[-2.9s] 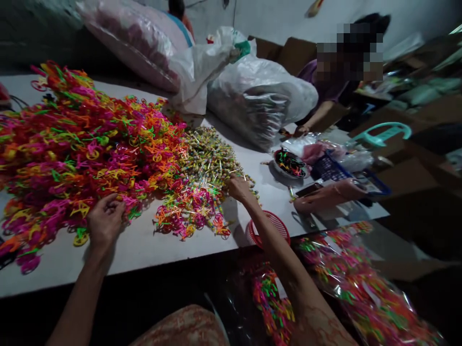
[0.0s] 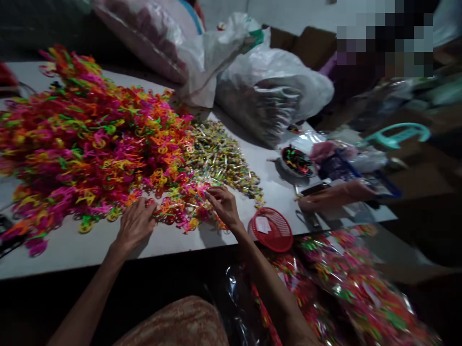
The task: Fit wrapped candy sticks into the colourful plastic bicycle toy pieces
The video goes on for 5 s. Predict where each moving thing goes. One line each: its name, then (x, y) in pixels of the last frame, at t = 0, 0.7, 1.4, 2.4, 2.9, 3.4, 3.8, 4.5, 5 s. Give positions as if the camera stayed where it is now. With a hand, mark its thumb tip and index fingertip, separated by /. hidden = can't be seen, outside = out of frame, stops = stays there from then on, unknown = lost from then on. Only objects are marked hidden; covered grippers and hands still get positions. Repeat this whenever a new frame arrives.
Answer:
green toy bicycle with red wheels: (150, 204) (140, 210) (160, 238) (161, 231) (161, 237) hidden hidden hidden hidden
pink toy bicycle with lime wheels: hidden hidden hidden hidden hidden (138, 212) (144, 216) (157, 223) (173, 226)
wrapped candy stick: hidden (233, 179) (54, 197) (167, 224) (165, 233) hidden hidden hidden hidden
wrapped candy stick: hidden hidden hidden hidden hidden hidden hidden (234, 176) (176, 218)
left hand: (150, 216)/(157, 206) (153, 209)/(145, 208) (162, 229)/(161, 230) (164, 229)/(161, 221) (170, 236)/(168, 232) (145, 217)/(140, 206) (150, 217)/(145, 214) (164, 219)/(158, 217) (174, 224)/(175, 215)
right hand: (210, 192)/(206, 190) (233, 179)/(233, 181) (55, 201)/(65, 203) (170, 220)/(169, 222) (170, 233)/(170, 234) (217, 184)/(214, 180) (241, 181)/(237, 178) (232, 175)/(230, 176) (178, 218)/(179, 219)

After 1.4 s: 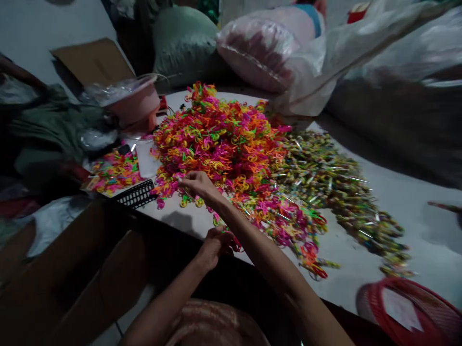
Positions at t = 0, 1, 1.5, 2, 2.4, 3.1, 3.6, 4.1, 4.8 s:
pink toy bicycle with lime wheels: hidden hidden hidden (214, 209) (222, 215) (231, 226) (248, 237) (247, 240) hidden
wrapped candy stick: (178, 180) (242, 231) (238, 239) hidden hidden hidden hidden hidden hidden
wrapped candy stick: hidden hidden hidden hidden hidden (341, 211) (253, 231) (251, 236) hidden
left hand: (235, 234)/(232, 235) (241, 235)/(236, 226) (242, 244)/(238, 239) (219, 216)/(216, 205) (227, 218)/(222, 213) (239, 225)/(232, 221) (251, 235)/(251, 227) (251, 236)/(247, 229) (216, 209)/(219, 203)
right hand: (178, 182)/(182, 185) (247, 230)/(243, 231) (244, 241)/(241, 243) (309, 213)/(304, 205) (354, 222)/(345, 215) (338, 208)/(331, 209) (256, 231)/(254, 232) (252, 237)/(255, 236) (298, 219)/(293, 209)

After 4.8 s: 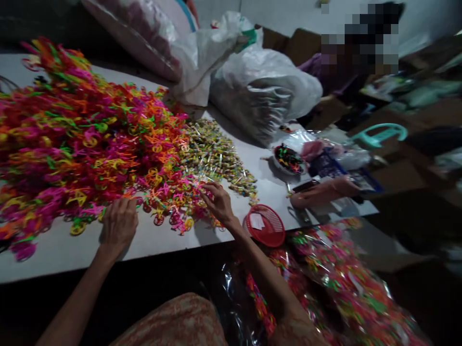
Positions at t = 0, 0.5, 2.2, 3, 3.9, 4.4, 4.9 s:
left hand: (134, 211)/(138, 202) (151, 215)/(145, 210) unknown
right hand: (206, 190)/(202, 184) (231, 181)/(230, 182) (216, 188)/(212, 183) (184, 210)/(185, 208) (174, 219)/(176, 219) (206, 190)/(205, 182) (233, 178)/(241, 182)

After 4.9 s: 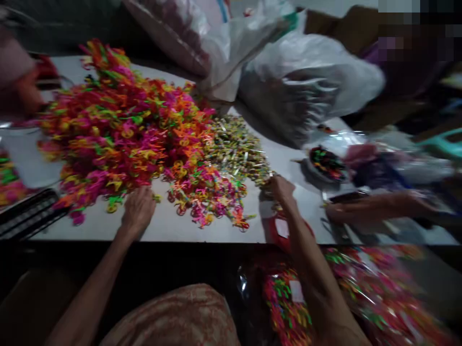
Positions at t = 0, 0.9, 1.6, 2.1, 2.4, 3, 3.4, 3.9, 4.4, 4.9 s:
toy bicycle with yellow and pink wheels: (154, 197) (171, 222) (176, 226) (174, 230) (186, 212) hidden hidden hidden hidden hidden
red toy bicycle: hidden hidden hidden hidden hidden (141, 190) (121, 185) (139, 190) (148, 203) (162, 208)
wrapped candy stick: (271, 180) (178, 214) (180, 217) (177, 222) (188, 205) hidden hidden hidden hidden hidden
wrapped candy stick: hidden hidden hidden hidden hidden hidden (260, 180) (185, 196) (165, 199) (169, 204)
left hand: (151, 201)/(153, 200) (173, 222)/(177, 204) (178, 229)/(184, 210) (177, 229)/(179, 211) (176, 206)/(176, 192) (143, 193)/(143, 182) (132, 183)/(126, 180) (149, 187)/(141, 183) (151, 193)/(144, 191) (162, 198)/(158, 199)
right hand: (256, 179)/(265, 184) (180, 211)/(182, 215) (186, 217)/(184, 217) (179, 222)/(180, 224) (193, 203)/(190, 203) (264, 187)/(259, 184) (257, 183)/(255, 186) (187, 192)/(192, 193) (168, 196)/(167, 195) (172, 203)/(174, 199)

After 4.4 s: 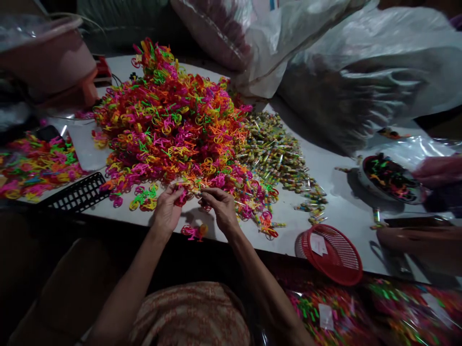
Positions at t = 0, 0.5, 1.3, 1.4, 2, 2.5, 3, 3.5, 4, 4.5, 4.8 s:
red toy bicycle: (182, 196) (194, 203) (202, 206) (223, 208) hidden hidden hidden hidden hidden hidden hidden
magenta toy bicycle with yellow wheel: (193, 232) (193, 232) (193, 232) (193, 232) (201, 217) (214, 211) (218, 216) (213, 218) (228, 215) hidden hidden
toy bicycle with yellow and red wheels: hidden hidden hidden hidden hidden hidden hidden hidden hidden (181, 198) (203, 206)
wrapped candy stick: (198, 194) (201, 200) (209, 203) (222, 192) hidden hidden hidden hidden hidden hidden hidden
wrapped candy stick: hidden hidden hidden hidden (306, 192) (265, 201) (224, 213) (221, 218) hidden hidden hidden
wrapped candy stick: hidden hidden hidden hidden hidden hidden hidden hidden hidden (313, 190) (294, 188)
left hand: (186, 187)/(179, 184) (194, 193)/(190, 194) (203, 198)/(199, 198) (203, 204)/(201, 199) (201, 221)/(203, 219) (220, 215)/(215, 212) (217, 213)/(212, 212) (218, 214)/(210, 213) (184, 201)/(185, 192) (186, 195)/(180, 187) (207, 206)/(201, 200)
right hand: (201, 192)/(200, 191) (205, 199)/(205, 196) (213, 203)/(212, 200) (226, 192)/(224, 189) (299, 201)/(291, 195) (265, 200)/(265, 193) (230, 213)/(230, 209) (226, 220)/(225, 215) (245, 197)/(245, 186) (312, 199)/(305, 197) (290, 190)/(289, 189)

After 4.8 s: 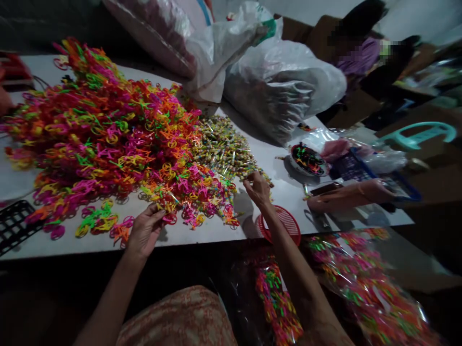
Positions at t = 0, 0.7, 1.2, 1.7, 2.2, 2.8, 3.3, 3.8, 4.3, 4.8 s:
toy bicycle with yellow and red wheels: (165, 212) (177, 217) (177, 220) (174, 220) hidden hidden hidden hidden hidden hidden
orange toy bicycle with red and pink wheels: (121, 232) (121, 232) (121, 232) (121, 232) (126, 229) (138, 219) (148, 223) (160, 228) (160, 230) (163, 237)
wrapped candy stick: (246, 179) (182, 213) (182, 216) (180, 218) hidden hidden hidden hidden hidden hidden
wrapped candy stick: hidden hidden hidden hidden hidden (223, 192) (172, 222) (165, 221) (166, 225) (168, 234)
left hand: (168, 211)/(162, 207) (179, 216)/(178, 210) (179, 218)/(177, 214) (178, 219)/(174, 215) (133, 230)/(136, 217) (126, 222)/(139, 208) unknown
right hand: (243, 181)/(243, 180) (186, 214)/(185, 210) (187, 215)/(186, 212) (185, 219)/(183, 215) (227, 185)/(222, 179) (219, 194)/(223, 193) (167, 220)/(174, 218) (167, 219)/(169, 216) (171, 223)/(171, 220) (171, 231)/(170, 230)

